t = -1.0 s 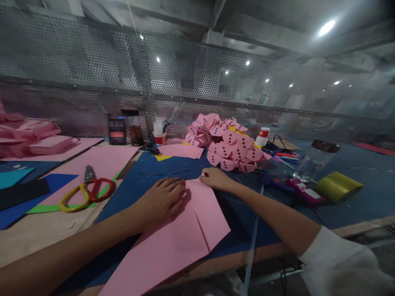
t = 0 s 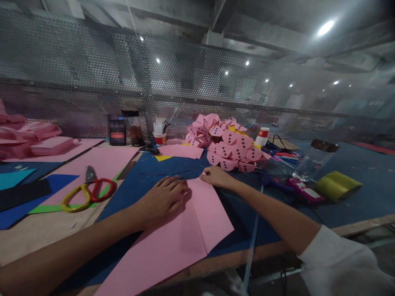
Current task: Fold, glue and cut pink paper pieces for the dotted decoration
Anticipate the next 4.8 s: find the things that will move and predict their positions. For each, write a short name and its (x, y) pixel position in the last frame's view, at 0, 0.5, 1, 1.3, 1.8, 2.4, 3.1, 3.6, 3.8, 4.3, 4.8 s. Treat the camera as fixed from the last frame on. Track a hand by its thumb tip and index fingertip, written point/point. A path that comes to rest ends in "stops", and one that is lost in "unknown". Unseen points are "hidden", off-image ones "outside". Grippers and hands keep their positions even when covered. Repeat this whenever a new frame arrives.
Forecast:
folded pink paper triangle: (167, 238) (167, 238) (166, 239) (166, 238) (167, 238) (167, 237) (165, 240) (164, 232) stops
pink paper strip: (212, 213) (210, 213) (208, 213) (207, 213) (210, 213) (212, 210) (209, 211) (208, 206) (206, 206) (208, 206) (210, 206)
left hand: (181, 198)/(188, 192) (183, 199)/(189, 193) (182, 199)/(189, 193) (182, 199)/(188, 192) (182, 198)/(189, 189) (182, 201)/(190, 191) (183, 201)/(190, 192) (183, 203)/(192, 192) stops
right hand: (201, 176)/(205, 181) (202, 177)/(203, 181) (201, 179)/(203, 182) (202, 179)/(204, 183) (201, 175)/(206, 181) (201, 180)/(213, 186) (207, 183)/(214, 188) (206, 177)/(214, 184) (206, 179)/(216, 188) (209, 184)/(216, 188) (207, 184)/(219, 190)

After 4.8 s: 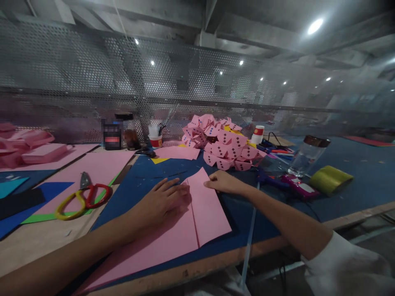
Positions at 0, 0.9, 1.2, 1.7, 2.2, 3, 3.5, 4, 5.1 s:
folded pink paper triangle: (162, 234) (161, 233) (162, 232) (166, 224) (166, 224) (168, 221) (168, 220) (169, 219) (170, 217)
pink paper strip: (207, 206) (206, 207) (207, 206) (205, 198) (205, 200) (205, 197) (204, 197) (204, 196) (204, 194)

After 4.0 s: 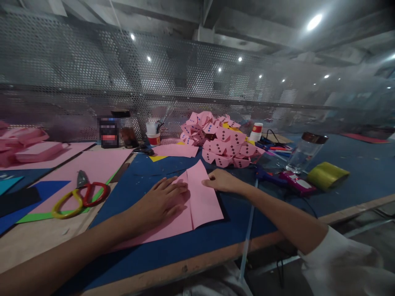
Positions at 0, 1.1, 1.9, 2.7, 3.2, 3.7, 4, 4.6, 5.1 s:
folded pink paper triangle: (167, 217) (169, 214) (169, 215) (169, 212) (168, 208) stops
pink paper strip: (203, 194) (202, 191) (201, 190) (201, 190) (200, 186) (201, 187) (201, 188) (202, 186) (200, 183)

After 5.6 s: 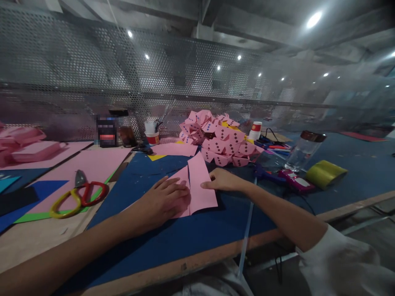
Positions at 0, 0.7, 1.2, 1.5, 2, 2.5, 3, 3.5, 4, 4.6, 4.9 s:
left hand: (180, 205)/(190, 194) (180, 207)/(190, 200) (180, 207)/(192, 197) (181, 208)/(192, 198) (183, 209)/(193, 202) (183, 210)/(194, 203) (183, 211)/(194, 206) (183, 211)/(194, 206) (182, 212)/(194, 207) stops
right hand: (202, 187)/(214, 189) (201, 187)/(214, 191) (204, 191)/(214, 192) (205, 192)/(215, 193) (201, 193)/(212, 194) (204, 195)/(213, 194) (204, 194)/(218, 196) (205, 196)/(220, 194) (204, 196)/(219, 196) (206, 200)/(220, 197) (205, 199)/(219, 199)

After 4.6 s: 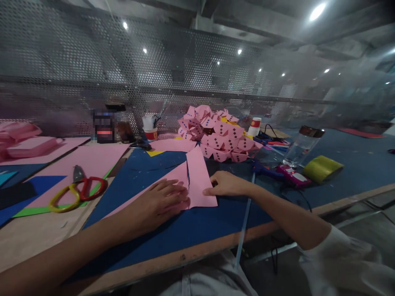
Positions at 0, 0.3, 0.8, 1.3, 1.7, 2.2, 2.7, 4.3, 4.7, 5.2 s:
pink paper strip: (200, 178) (201, 177) (200, 177) (200, 177) (200, 177) (201, 176) (199, 159) (172, 146) stops
left hand: (180, 207)/(192, 202) (179, 207)/(192, 203) (178, 208)/(191, 203) (179, 208)/(193, 204) (180, 209)/(193, 208) (180, 208)/(191, 208) (180, 204)/(188, 197) (163, 182)/(169, 179) (163, 178)/(166, 179) (163, 178)/(165, 179)
right hand: (204, 194)/(218, 192) (204, 194)/(217, 193) (205, 197)/(214, 196) (206, 197)/(215, 196) (205, 199)/(213, 197) (208, 199)/(212, 197) (202, 181)/(202, 181) (182, 144)/(184, 143) (182, 215)/(170, 195) (179, 196)/(178, 193)

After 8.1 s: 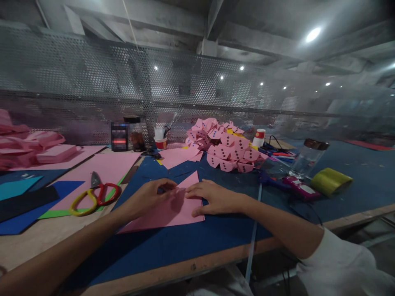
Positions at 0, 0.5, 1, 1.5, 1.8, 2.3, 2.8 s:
folded pink paper triangle: (174, 208) (174, 207) (174, 198) (177, 180) (177, 182) stops
left hand: (176, 191)/(178, 189) (172, 187)/(174, 182) (173, 185)/(172, 177) (168, 175)/(165, 168) (170, 176)/(167, 169) (173, 177)/(168, 177) (174, 177)/(168, 180)
right hand: (192, 218)/(184, 199) (193, 218)/(183, 199) (192, 199)/(188, 182) (194, 185)/(200, 188) (194, 179)/(206, 183) (197, 174)/(205, 179) (199, 171)/(205, 177)

